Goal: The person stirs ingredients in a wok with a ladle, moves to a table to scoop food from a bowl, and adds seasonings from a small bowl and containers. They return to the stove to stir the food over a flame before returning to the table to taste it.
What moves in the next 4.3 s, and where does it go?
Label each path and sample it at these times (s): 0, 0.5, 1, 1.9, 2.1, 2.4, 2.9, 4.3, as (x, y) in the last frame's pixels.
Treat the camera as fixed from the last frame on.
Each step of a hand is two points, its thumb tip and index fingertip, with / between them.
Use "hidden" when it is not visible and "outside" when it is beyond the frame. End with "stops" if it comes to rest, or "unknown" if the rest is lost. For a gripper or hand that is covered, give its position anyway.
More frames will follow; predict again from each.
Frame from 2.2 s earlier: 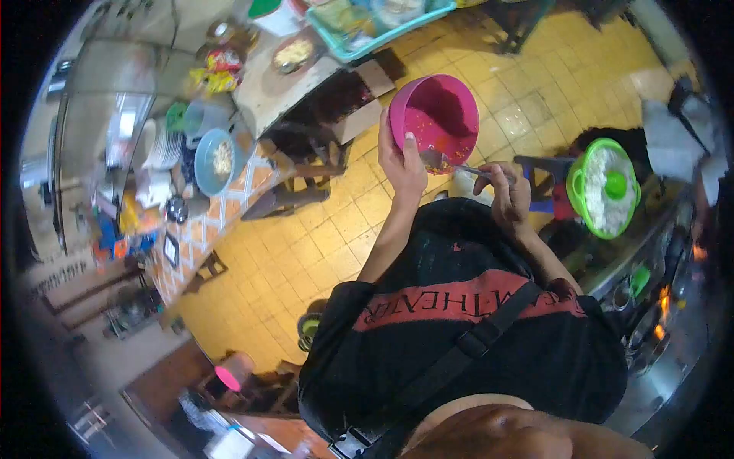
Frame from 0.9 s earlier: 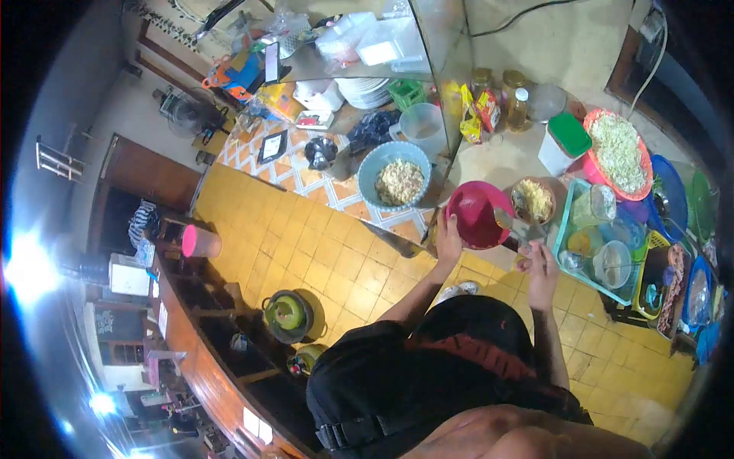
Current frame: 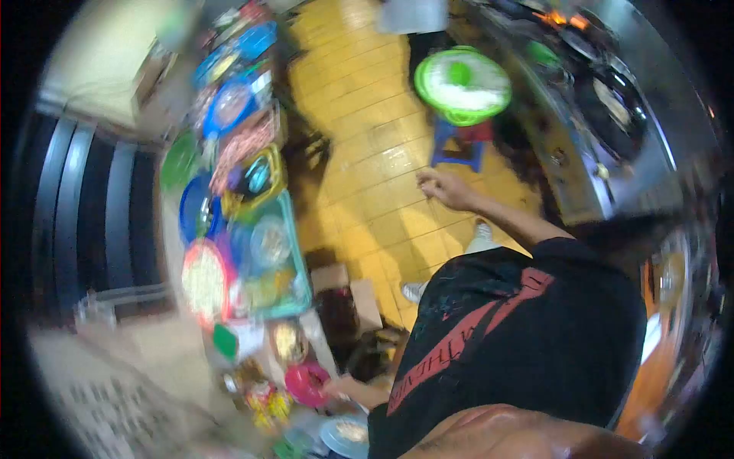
long metal ladle: (596, 149) (625, 117) (597, 89) (283, 350) (294, 365) (297, 344) (275, 321) (274, 308)
left hand: (331, 372)/(330, 370) (394, 268)/(391, 270) (478, 164)/(461, 161) (347, 337)/(348, 340) (360, 355)/(361, 360) (353, 331)/(356, 336) (330, 311)/(329, 316) (328, 309)/(326, 311)
right hand: (423, 186)/(418, 174) (613, 124)/(608, 131) (598, 161)/(602, 146) (285, 225)/(276, 217) (248, 221)/(247, 208) (247, 227)/(248, 223) (258, 230)/(257, 231) (252, 207)/(256, 213)

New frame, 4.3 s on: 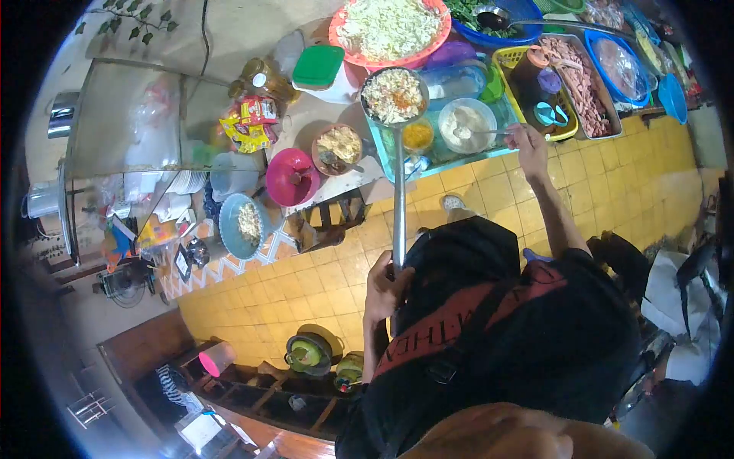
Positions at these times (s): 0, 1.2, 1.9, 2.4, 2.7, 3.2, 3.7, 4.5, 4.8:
long metal ladle: (399, 184) (406, 182) (395, 186) (378, 194) (354, 208) (355, 213) (360, 212) (361, 221) (364, 223)
metal seasoning spoon: (485, 132) (481, 132) (480, 112) (446, 124) hidden hidden hidden hidden hidden
small metal spoon: hidden hidden hidden hidden (413, 136) (416, 134) (432, 130) (433, 130) (427, 124)
left hand: (410, 265)/(407, 260) (414, 268)/(411, 261) (404, 272)/(399, 266) (397, 278)/(394, 269) (383, 282)/(379, 281) (386, 284)/(383, 281) (388, 281)/(385, 280) (388, 285)/(386, 282) (389, 291)/(388, 284)
right hand: (518, 124)/(509, 125) (505, 119)/(501, 122) (515, 96)/(507, 98) (460, 116)/(459, 110) (417, 133)/(420, 129) (420, 124)/(424, 121) (444, 119)/(443, 117) (447, 116)/(447, 118) (445, 110)/(442, 107)

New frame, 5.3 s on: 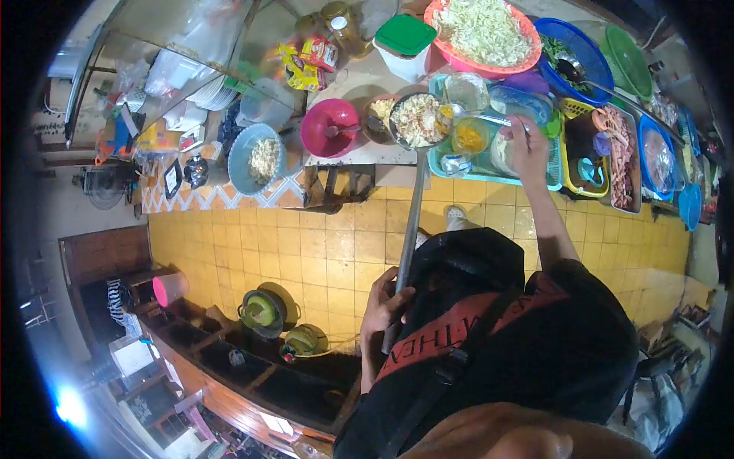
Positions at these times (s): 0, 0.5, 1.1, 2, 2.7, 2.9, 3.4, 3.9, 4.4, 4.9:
long metal ladle: (415, 203) (412, 201) (410, 190) (519, 191) (524, 214) (536, 199) (585, 167) (599, 306) (484, 453) outside
small metal spoon: (477, 116) (474, 118) (480, 142) (480, 142) (480, 142) (480, 142) hidden hidden hidden hidden
dark sauce bottle with light blue cap: (589, 171) (589, 171) (589, 171) (618, 165) (600, 183) (614, 172) (594, 180) stops
left hand: (412, 285)/(411, 276) (407, 285)/(407, 276) (408, 273)/(403, 267) (468, 261)/(465, 253) (467, 278)/(469, 266) (486, 262)/(487, 250) (536, 221)/(534, 211) (556, 293)/(562, 288) (473, 434)/(475, 430) (487, 424)/(485, 423)
right hand: (512, 119)/(508, 116) (508, 121)/(506, 117) (544, 145)/(550, 140) (611, 167)/(639, 147) (610, 187)/(611, 161) (609, 187)/(627, 156) (589, 182)/(602, 180) (552, 311)/(549, 310) (482, 424)/(485, 423) (440, 458)/(435, 458)

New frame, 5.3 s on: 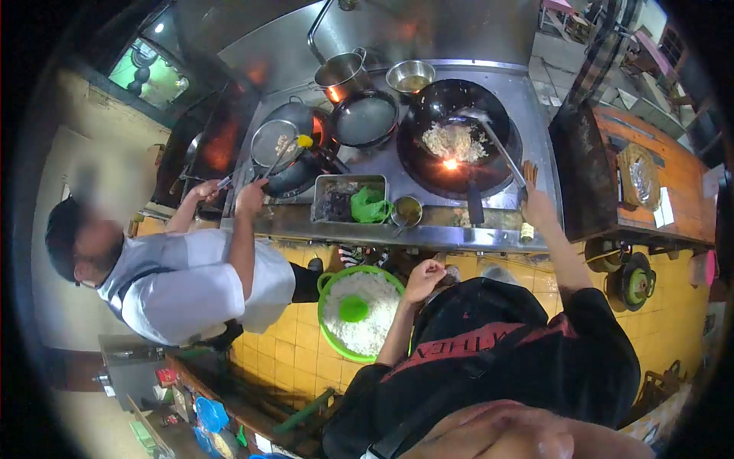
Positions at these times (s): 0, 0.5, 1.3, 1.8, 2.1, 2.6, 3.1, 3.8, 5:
long metal ladle: (501, 151) (493, 159) (484, 148) (487, 149) (493, 140) (509, 132) (510, 146) (494, 159) (500, 147)
left hand: (443, 268)/(442, 266) (433, 249)/(435, 250) (441, 240)/(440, 241) (466, 240)/(462, 241) (463, 247)/(457, 248) (469, 234)/(462, 235) (481, 208)/(474, 207) (489, 202)/(488, 209) (505, 179)/(505, 185)
right hand: (527, 202)/(528, 187) (545, 192)/(542, 174) (539, 180)/(529, 163) (534, 185)/(530, 167) (538, 176)/(534, 155) (562, 157)/(554, 144) (555, 170)/(547, 158) (557, 197)/(550, 180) (549, 173)/(542, 162)

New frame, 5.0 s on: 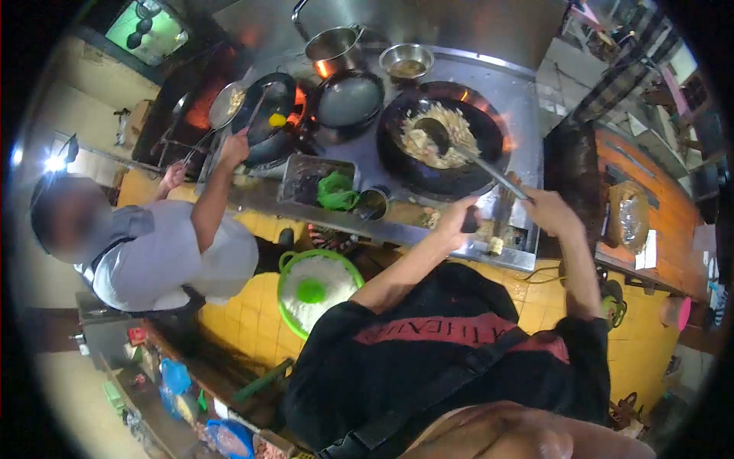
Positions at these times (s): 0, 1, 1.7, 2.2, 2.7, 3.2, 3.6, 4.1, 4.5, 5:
long metal ladle: (476, 161) (475, 153) (478, 139) (478, 171) (501, 156) (469, 136) (463, 153) (476, 171) (499, 152) (487, 153)
large black wok: (440, 138) (443, 133) (445, 119) (449, 143) (449, 146) (444, 119) (443, 120) (447, 153) (446, 144) (446, 121)
left hand: (475, 196)/(473, 202) (452, 213)/(450, 214) (453, 199)/(451, 200) (469, 210)/(470, 219) (469, 228)/(468, 236) (449, 203)/(445, 200) (458, 200)/(456, 207) (480, 230)/(479, 233) (471, 229)/(468, 236) (449, 198)/(447, 202)
right hand: (524, 201)/(520, 186) (502, 198)/(504, 191) (506, 181)/(508, 174) (547, 219)/(532, 197) (542, 206)/(537, 186) (500, 180)/(506, 173) (492, 192)/(496, 182) (541, 221)/(526, 198) (552, 219)/(544, 190) (507, 215)/(509, 192)

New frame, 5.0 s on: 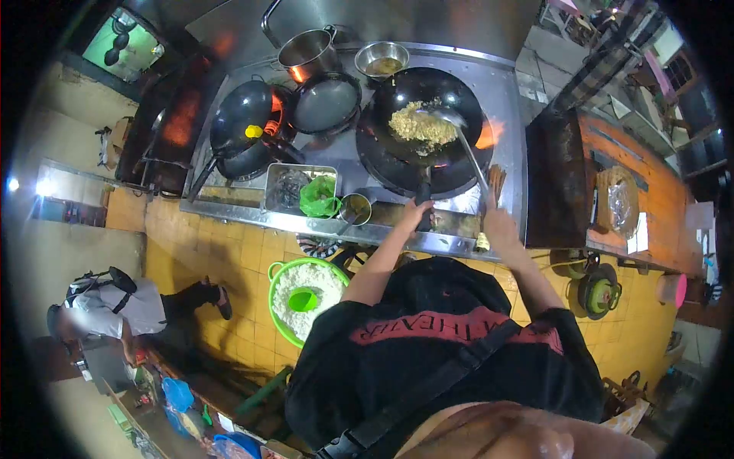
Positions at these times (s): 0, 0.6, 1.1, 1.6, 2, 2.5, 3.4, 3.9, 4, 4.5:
long metal ladle: (468, 149) (461, 166) (463, 178) (453, 155) (463, 146) (456, 173) (474, 158) (448, 154) (444, 142) (447, 142)
large black wok: (424, 117) (424, 154) (425, 140) (423, 117) (421, 117) (426, 149) (425, 119) stops
left hand: (432, 198)/(430, 202) (463, 191)/(461, 200) (444, 201)/(444, 209) (433, 199)/(428, 200) (432, 200)/(428, 201) (446, 190)/(446, 198) (433, 201)/(430, 205) stops
right hand: (492, 211)/(493, 188) (525, 205)/(511, 180) (518, 232)/(511, 204) (482, 187)/(481, 180) (500, 177)/(502, 176) (523, 221)/(512, 197) (530, 213)/(523, 187) (471, 201)/(466, 183) (462, 186)/(464, 180) (462, 194)/(464, 187)

